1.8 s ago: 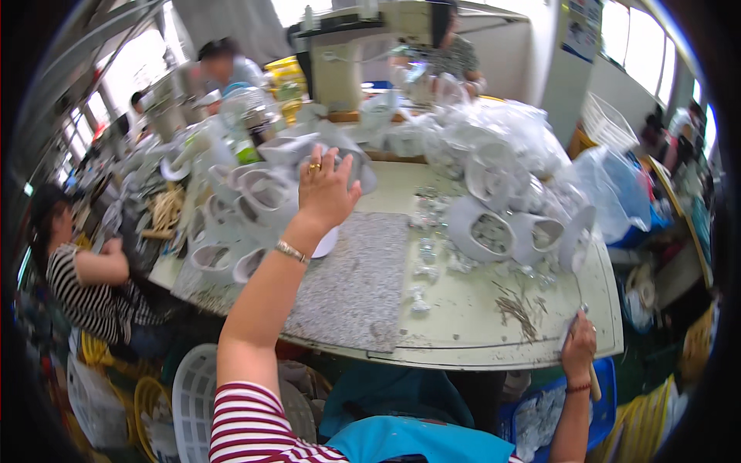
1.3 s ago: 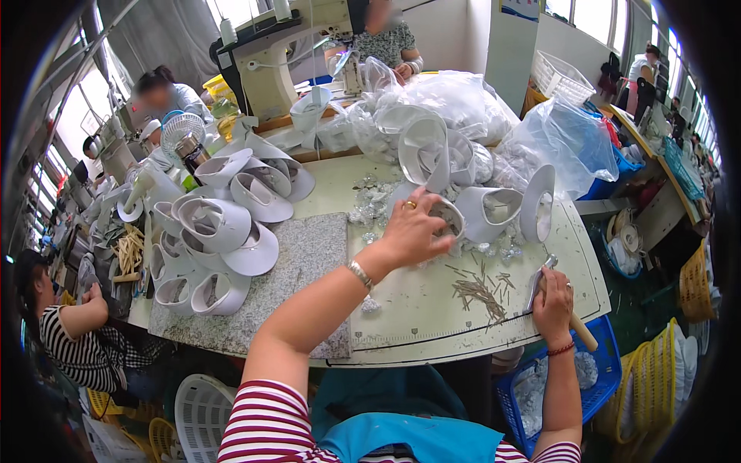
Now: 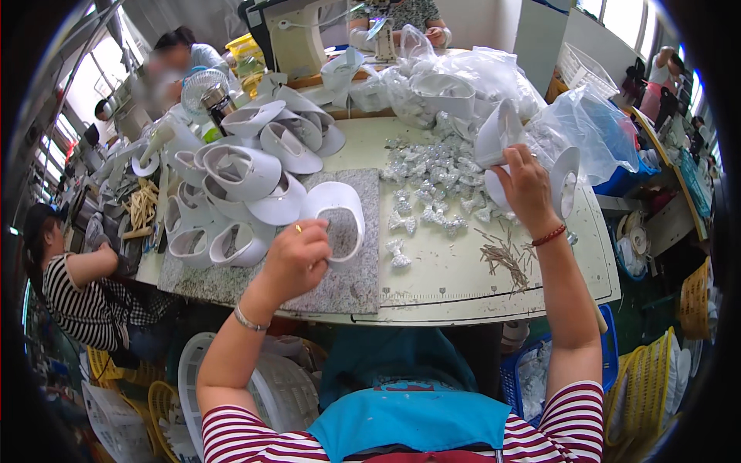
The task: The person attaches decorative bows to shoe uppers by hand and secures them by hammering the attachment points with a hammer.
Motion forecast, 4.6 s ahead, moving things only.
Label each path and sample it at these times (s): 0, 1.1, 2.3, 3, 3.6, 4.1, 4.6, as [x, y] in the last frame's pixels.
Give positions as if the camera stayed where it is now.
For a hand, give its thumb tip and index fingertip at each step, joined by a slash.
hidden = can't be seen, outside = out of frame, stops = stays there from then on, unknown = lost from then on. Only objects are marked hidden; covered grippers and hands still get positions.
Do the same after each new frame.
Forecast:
white shoe upper: [500, 134] [501, 155] stops
glittery silver bow: [397, 252] [454, 273] [469, 269] [465, 271] [461, 275] [457, 278] [456, 286]
left hand: [320, 255]/[324, 255] [454, 275]/[457, 272] [463, 269]/[465, 260] [455, 272]/[462, 263] [451, 275]/[459, 267] [448, 279]/[453, 270] [452, 290]/[457, 281]
right hand: [497, 170]/[504, 156] [510, 255]/[512, 255] [482, 274]/[481, 269] [484, 271]/[481, 272] [479, 276]/[473, 276] [469, 283]/[467, 277] [464, 283]/[461, 287]

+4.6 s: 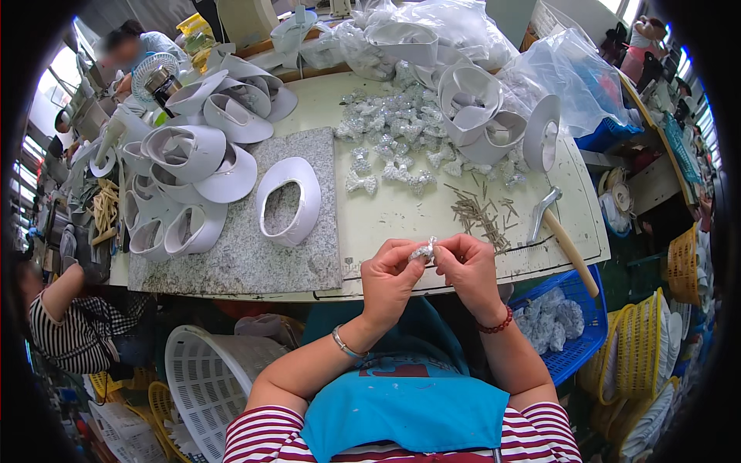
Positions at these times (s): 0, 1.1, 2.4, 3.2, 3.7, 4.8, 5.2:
white shoe upper: [288, 201] [288, 201] [386, 237] [410, 249] [427, 253] [420, 262] [421, 262]
glittery silver bow: [426, 251] [419, 249] [405, 241] [430, 277] [430, 288] [426, 281] [438, 288]
left hand: [422, 256]/[427, 245] [417, 251]/[422, 241] [348, 239]/[370, 219] [406, 249]/[407, 227] [413, 269]/[448, 245] [415, 268]/[422, 250] [421, 283]/[425, 263]
right hand: [436, 247]/[433, 252] [432, 245]/[427, 249] [417, 247]/[423, 232] [431, 281]/[441, 275] [437, 274]/[442, 266] [438, 274]/[439, 263] [438, 287]/[445, 264]

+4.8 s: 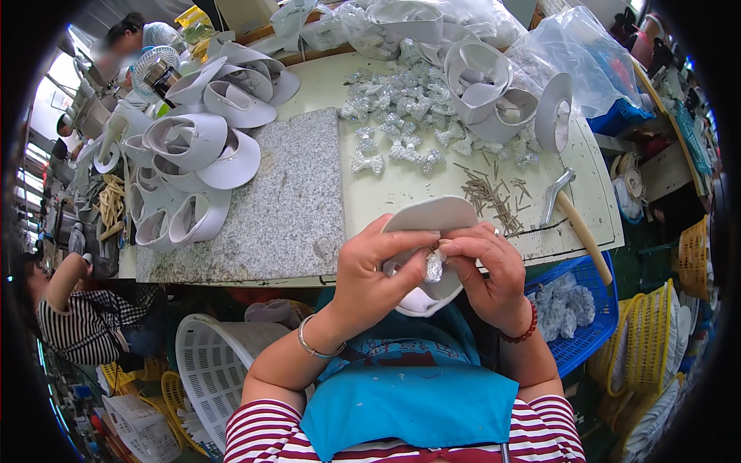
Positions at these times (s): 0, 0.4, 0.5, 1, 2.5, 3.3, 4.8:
white shoe upper: [427, 245] [429, 245] [430, 244] [436, 244] [436, 245] [436, 246] [465, 261]
glittery silver bow: [434, 265] [447, 273] [451, 268] [447, 271] [450, 258] [447, 253] [479, 275]
left hand: [423, 252]/[430, 232] [430, 267]/[433, 246] [432, 269]/[434, 249] [434, 265]/[435, 254] [417, 261]/[419, 245] [420, 265]/[424, 244] [443, 299]/[455, 262]
right hand: [447, 257]/[448, 246] [447, 271]/[454, 247] [440, 278]/[452, 246] [447, 269]/[447, 244] [444, 254]/[450, 241] [439, 254]/[446, 242] [452, 263]/[469, 257]

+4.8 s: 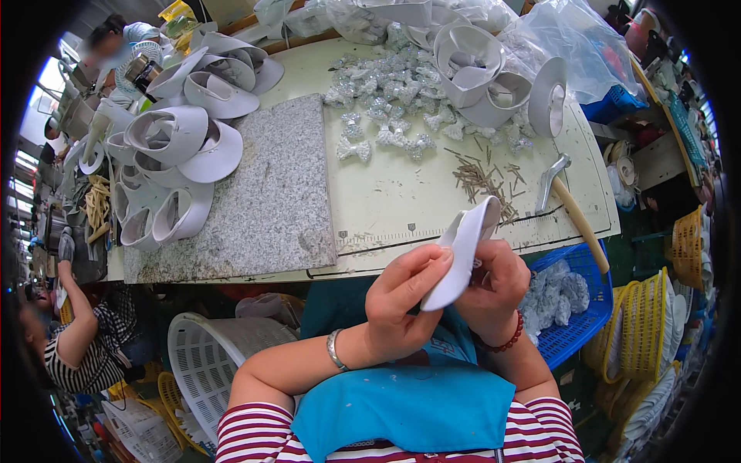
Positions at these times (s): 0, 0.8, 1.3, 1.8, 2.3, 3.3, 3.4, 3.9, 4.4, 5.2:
white shoe upper: [462, 252] [482, 232] [480, 243] [479, 227] [480, 234] [482, 242] [482, 242] [482, 247] [489, 242] [483, 242]
glittery silver bow: [476, 266] [487, 251] [487, 247] [487, 244] [481, 254] [483, 263] [483, 263] [485, 267] [492, 267] [497, 262]
left hand: [438, 291]/[451, 253] [451, 283]/[468, 243] [456, 279]/[469, 247] [459, 259]/[467, 227] [466, 257]/[470, 236] [468, 257]/[472, 242] [469, 258]/[474, 243] [471, 263]/[473, 244] [470, 275]/[480, 256] [467, 274]/[481, 255]
right hand: [447, 254]/[465, 247] [463, 242]/[478, 234] [464, 249]/[481, 240] [482, 257]/[489, 222] [484, 254]/[487, 235] [484, 268]/[493, 254] [484, 269]/[494, 254] [489, 268]/[492, 247] [494, 271]/[503, 244] [488, 267]/[492, 242]

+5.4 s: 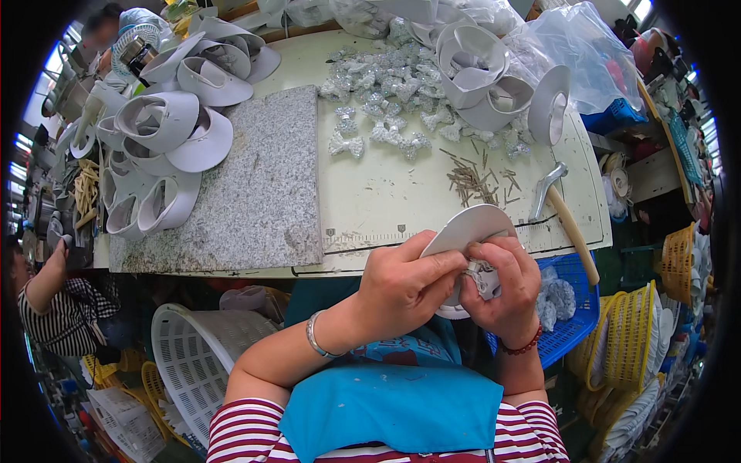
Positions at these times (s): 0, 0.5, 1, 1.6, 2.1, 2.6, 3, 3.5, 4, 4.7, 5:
glittery silver bow: [479, 270] [473, 269] [468, 268] [470, 270] [471, 263] [476, 262] [478, 272] [472, 277] [469, 276] [464, 274] [462, 273]
left hand: [453, 278]/[465, 261] [445, 256]/[449, 232] [446, 264]/[450, 251] [446, 274]/[456, 253] [443, 273]/[454, 246] [444, 282]/[462, 249] [446, 283]/[466, 250] [441, 286]/[458, 259] [447, 295]/[466, 266] [445, 281]/[460, 255] [446, 284]/[465, 256]
right hand: [467, 273]/[476, 247] [459, 272]/[469, 251] [457, 264]/[465, 246] [457, 263]/[465, 246] [457, 257]/[466, 239] [460, 260]/[469, 241] [459, 261]/[467, 242] [455, 267]/[464, 251] [458, 269]/[468, 253] [469, 271]/[471, 247] [470, 269]/[473, 247]

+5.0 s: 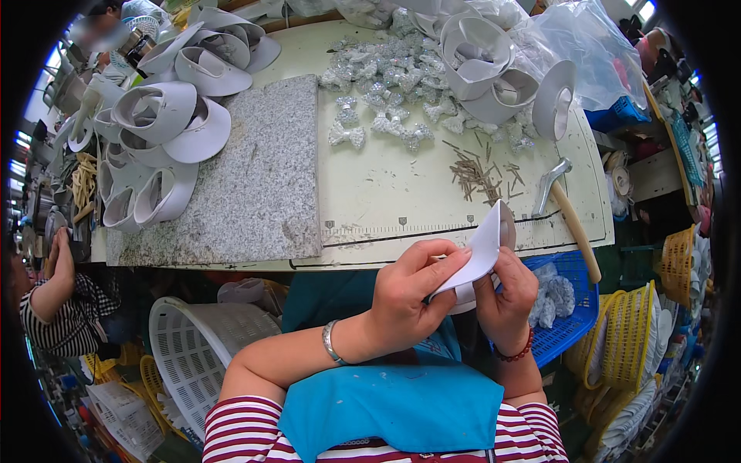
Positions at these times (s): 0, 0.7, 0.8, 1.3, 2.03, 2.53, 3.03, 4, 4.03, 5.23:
white shoe upper: [477, 255] [468, 250] [467, 252] [464, 256] [459, 252] [463, 255] [467, 264] [468, 270] [468, 270] [467, 296]
glittery silver bow: [465, 269] [459, 266] [457, 267] [457, 269] [449, 264] [455, 268] [463, 274] [482, 273] [481, 273] hidden
left hand: [448, 280]/[468, 252] [451, 275]/[458, 247] [453, 276]/[459, 251] [448, 268]/[453, 254] [433, 260]/[443, 257] [448, 270]/[455, 252] [464, 287]/[464, 254] [464, 279]/[471, 260] [464, 278]/[473, 259] [455, 329]/[467, 295]
right hand: [473, 265]/[476, 243] [464, 272]/[469, 268] [462, 274]/[467, 270] [458, 276]/[464, 271] [455, 276]/[458, 270] [458, 277]/[465, 267] [469, 277]/[480, 271] [476, 277]/[491, 280] [476, 276]/[491, 280] [464, 307]/[495, 302]

